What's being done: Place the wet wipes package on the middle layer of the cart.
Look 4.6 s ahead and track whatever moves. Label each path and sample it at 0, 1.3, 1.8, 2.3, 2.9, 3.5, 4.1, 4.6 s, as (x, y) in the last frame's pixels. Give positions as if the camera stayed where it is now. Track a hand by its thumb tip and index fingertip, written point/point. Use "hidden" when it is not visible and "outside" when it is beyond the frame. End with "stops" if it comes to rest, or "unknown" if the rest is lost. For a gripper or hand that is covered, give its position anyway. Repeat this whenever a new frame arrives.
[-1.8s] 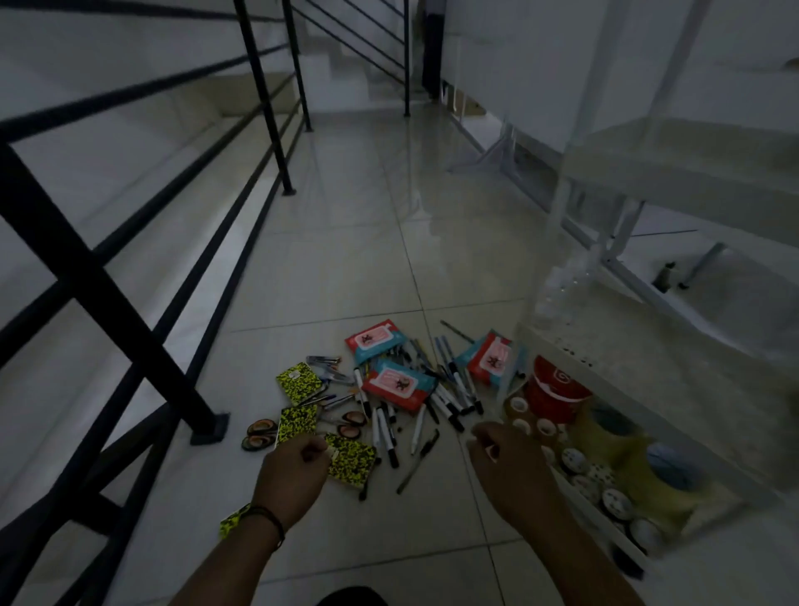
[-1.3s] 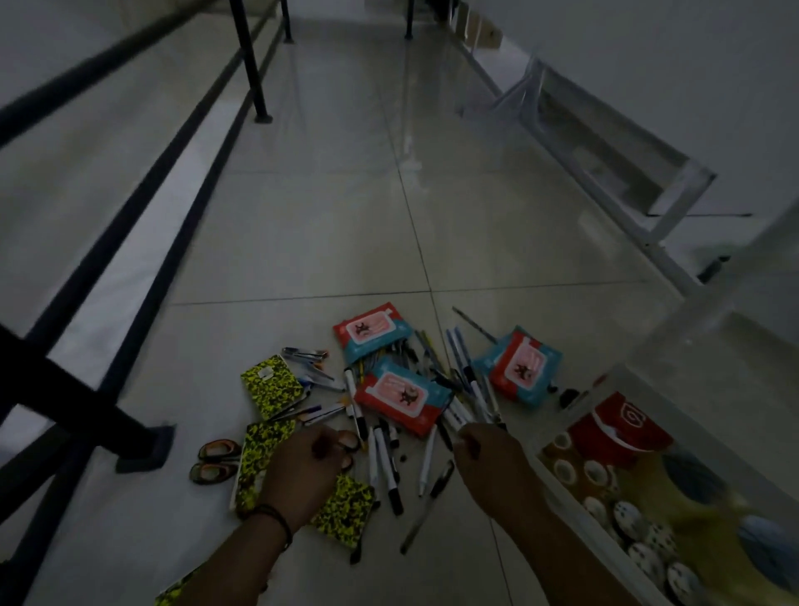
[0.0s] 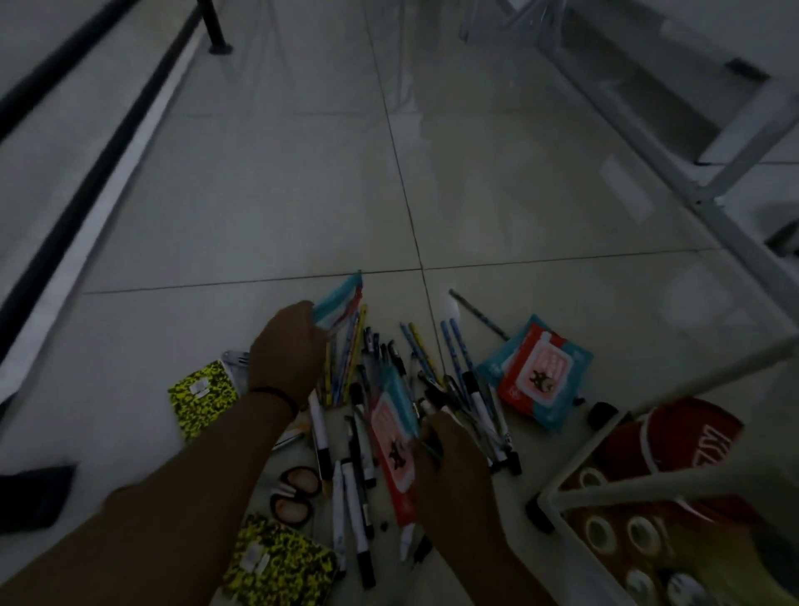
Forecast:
red and teal wet wipes package: (338, 304) hidden hidden outside hidden outside outside outside
red and teal wet wipes package: (395, 440) hidden outside outside hidden hidden hidden hidden

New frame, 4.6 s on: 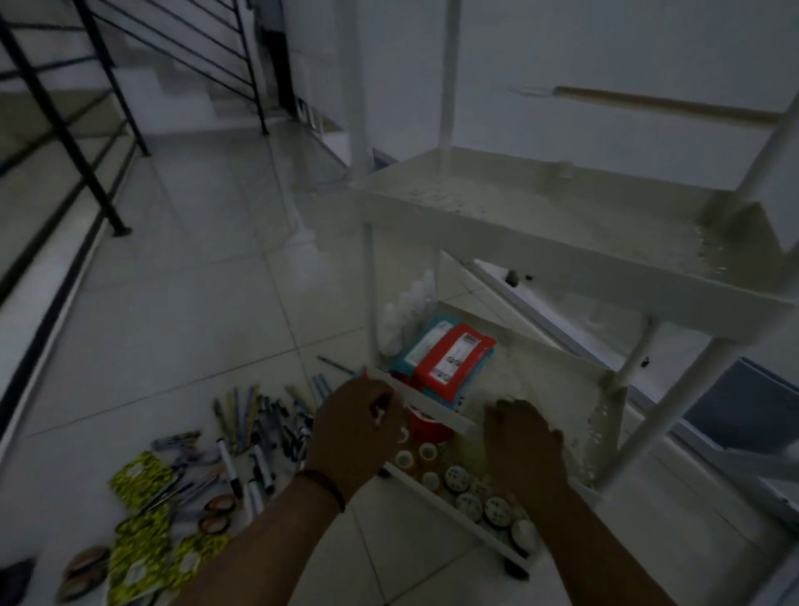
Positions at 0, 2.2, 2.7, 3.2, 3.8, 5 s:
red and teal wet wipes package: hidden (375, 381) (361, 389) (345, 400) (281, 394) (525, 378)
red and teal wet wipes package: hidden (350, 388) (372, 374) (322, 360) (223, 379) (316, 425)
left hand: (400, 391)/(392, 411) (309, 400)/(314, 396) (361, 386)/(352, 388) (317, 375)/(314, 370) (238, 400)/(238, 381) (316, 442)/(315, 415)
right hand: (492, 417)/(497, 411) (370, 385)/(377, 386) unknown

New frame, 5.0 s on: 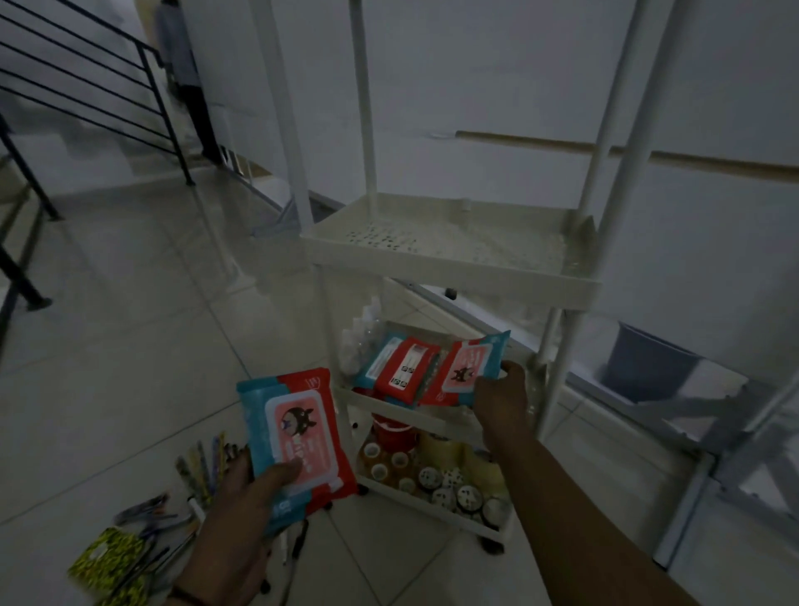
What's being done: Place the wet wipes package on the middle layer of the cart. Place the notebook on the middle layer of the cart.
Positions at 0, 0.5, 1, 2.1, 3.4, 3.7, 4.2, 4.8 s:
red and teal wet wipes package: (464, 371) (460, 386) (458, 388) hidden hidden hidden hidden hidden
red and teal wet wipes package: (297, 440) (310, 441) (314, 439) (465, 371) (455, 385) stops
left hand: (299, 455)/(294, 433) (312, 452)/(303, 429) (314, 454)/(310, 428) (456, 374)/(444, 351) outside outside outside outside
right hand: (480, 379)/(498, 361) (473, 408)/(481, 406) (465, 411)/(480, 404) (486, 384)/(492, 380) (335, 492)/(344, 488) (231, 600)/(234, 579) outside outside

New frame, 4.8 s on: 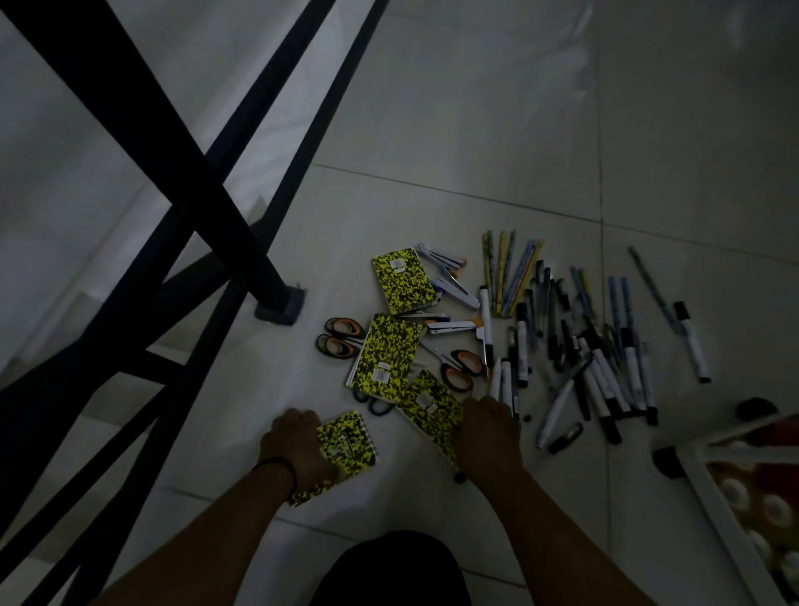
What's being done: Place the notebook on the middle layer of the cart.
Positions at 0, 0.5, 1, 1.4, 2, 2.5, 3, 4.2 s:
yellow and black patterned notebook: (336, 455) (346, 439) outside outside outside outside outside outside
yellow and black patterned notebook: (433, 412) (576, 503) hidden hidden hidden hidden hidden outside
left hand: (346, 471)/(317, 425) (345, 443)/(341, 424) outside unknown
right hand: (463, 464)/(466, 449) (595, 508)/(587, 464) unknown

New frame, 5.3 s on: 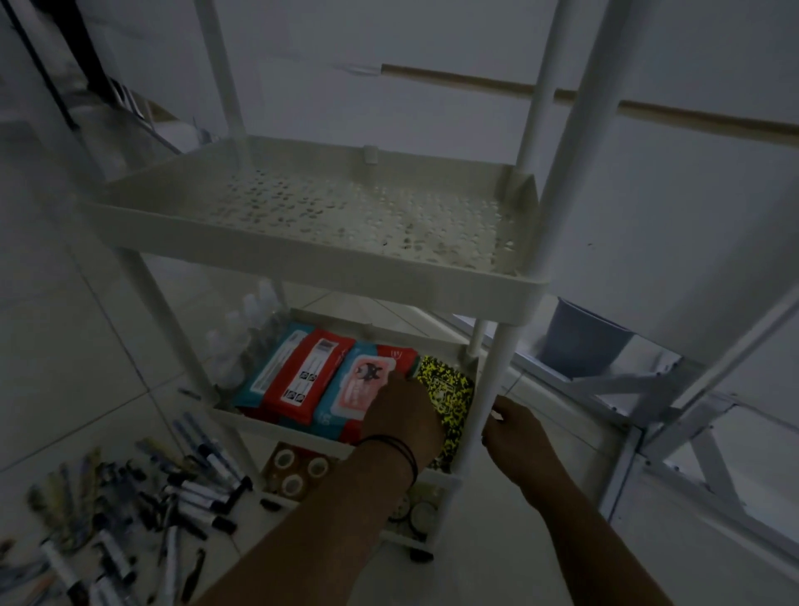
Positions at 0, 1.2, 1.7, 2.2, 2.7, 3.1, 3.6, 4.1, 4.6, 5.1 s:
yellow and black patterned notebook: outside outside outside outside outside outside outside outside outside (193, 599)
yellow and black patterned notebook: outside outside outside outside outside outside outside outside (100, 588) (377, 575)
left hand: (428, 411)/(419, 394) (381, 431)/(381, 405) outside outside outside outside outside outside outside outside
right hand: (481, 404)/(469, 393) (497, 443)/(487, 438) outside outside outside outside outside outside (73, 581)/(96, 553) (396, 605)/(374, 584)

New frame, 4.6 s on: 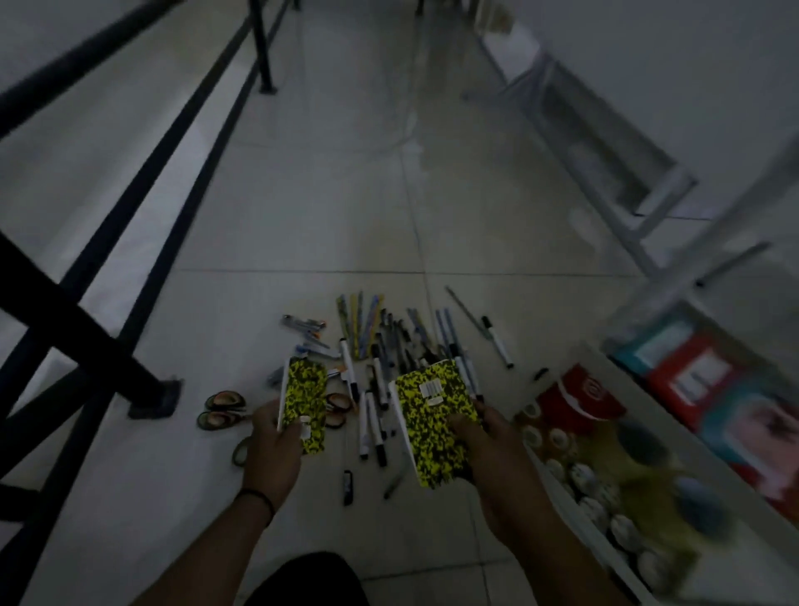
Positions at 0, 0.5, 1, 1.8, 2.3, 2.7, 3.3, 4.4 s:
yellow and black patterned notebook: (303, 404) (688, 548) (790, 556) (759, 494) (722, 474) (748, 473) outside outside
yellow and black patterned notebook: (437, 421) outside outside outside outside outside hidden hidden
left hand: (296, 417)/(287, 409) (673, 559)/(688, 556) outside/(781, 535) (748, 497)/(766, 489) (724, 477)/(717, 451) (739, 474)/(756, 466) outside outside
right hand: (451, 411)/(452, 397) outside outside outside outside outside outside outside

